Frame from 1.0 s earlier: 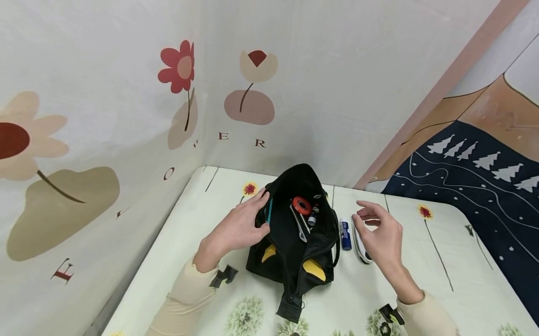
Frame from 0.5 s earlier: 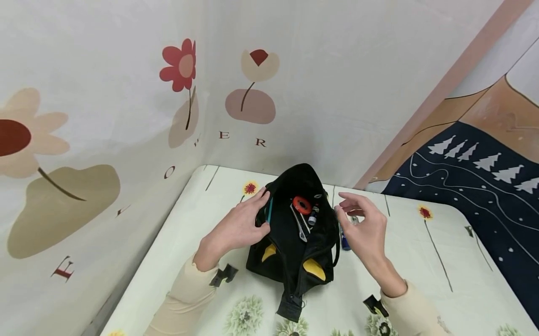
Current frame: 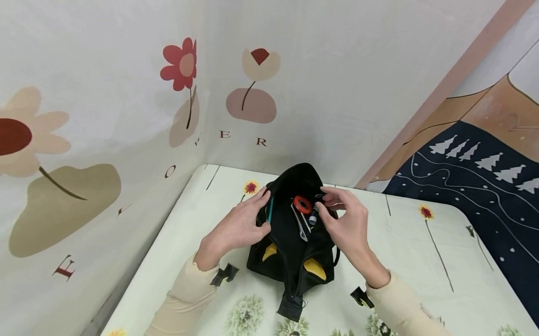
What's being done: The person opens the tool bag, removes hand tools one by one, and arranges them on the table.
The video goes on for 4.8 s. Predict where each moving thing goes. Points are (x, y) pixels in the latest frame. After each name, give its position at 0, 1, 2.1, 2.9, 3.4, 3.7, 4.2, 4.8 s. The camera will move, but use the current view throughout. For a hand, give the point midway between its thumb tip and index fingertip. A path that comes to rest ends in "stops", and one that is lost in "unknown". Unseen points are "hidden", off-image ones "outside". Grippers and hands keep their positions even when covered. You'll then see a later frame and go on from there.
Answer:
right hand: (313, 198) (284, 205) (287, 216) (285, 220) (283, 222) (287, 221) (287, 223) (284, 225)

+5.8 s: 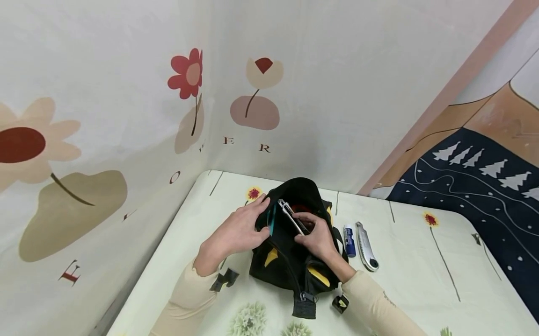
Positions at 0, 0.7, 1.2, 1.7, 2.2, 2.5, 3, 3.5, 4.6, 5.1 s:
black and silver utility knife: (293, 217) (300, 210) (313, 209) (339, 210) (366, 217) (380, 224) (392, 231) (388, 235) (381, 250) (381, 250)
right hand: (287, 227) (292, 219) (304, 218) (327, 216) (354, 220) (369, 224) (383, 233) (380, 238) (372, 249) (374, 245)

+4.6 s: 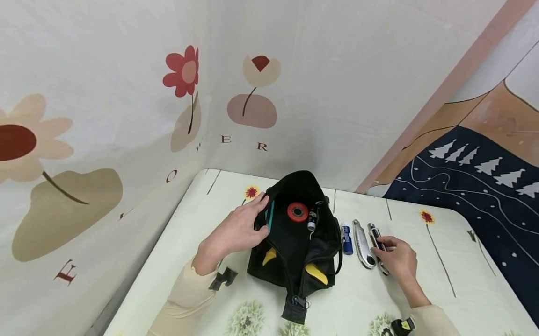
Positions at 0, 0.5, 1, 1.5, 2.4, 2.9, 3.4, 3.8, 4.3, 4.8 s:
right hand: (369, 247) (371, 243) (374, 230) (362, 212) (291, 205) (283, 202) (272, 204) (270, 208) (266, 215) (264, 214)

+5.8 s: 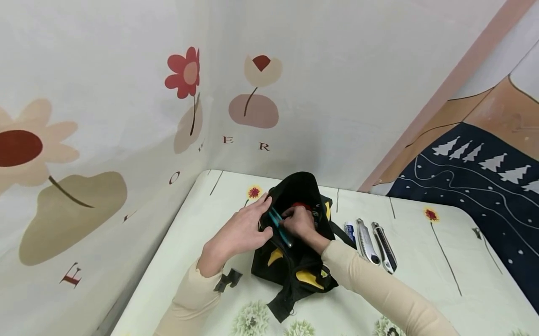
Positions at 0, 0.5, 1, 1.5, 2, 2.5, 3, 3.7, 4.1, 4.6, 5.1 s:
teal utility knife: (280, 228) (283, 227) (284, 223) (290, 219) (294, 222) (302, 218) (315, 213) (343, 214) (358, 217) (371, 222) (385, 229)
right hand: (274, 219) (276, 220) (277, 217) (284, 212) (288, 213) (296, 210) (311, 203) (340, 206) (354, 208) (368, 215) (382, 221)

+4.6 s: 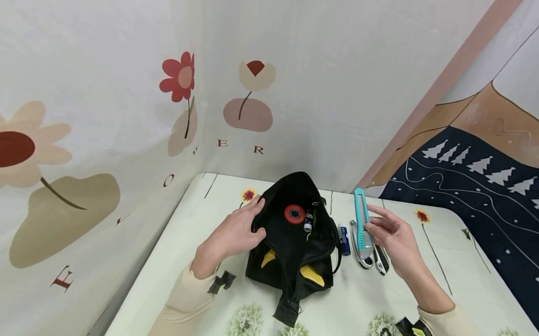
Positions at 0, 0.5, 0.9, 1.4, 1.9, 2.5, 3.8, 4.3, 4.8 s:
teal utility knife: (363, 223) (377, 230) (384, 235) (394, 239) (397, 244) (394, 249) stops
right hand: (361, 217) (374, 222) (382, 228) (394, 232) (396, 238) (394, 244) (395, 249) (397, 244) (382, 230)

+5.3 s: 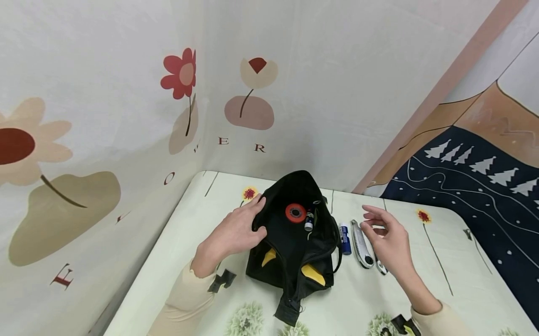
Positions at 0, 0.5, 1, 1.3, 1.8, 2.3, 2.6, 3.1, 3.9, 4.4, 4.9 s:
red tape roll: (296, 213) (296, 213) (296, 213) (296, 213) (296, 213) (296, 213) (295, 213) (294, 213) (281, 217) stops
small dark bottle with white label: (309, 222) (309, 222) hidden hidden hidden hidden hidden hidden (299, 221) stops
right hand: (357, 216) (325, 212) (293, 207) (287, 210) (284, 213) (287, 214) (289, 216) (293, 215) (289, 220) (287, 221) (288, 224)

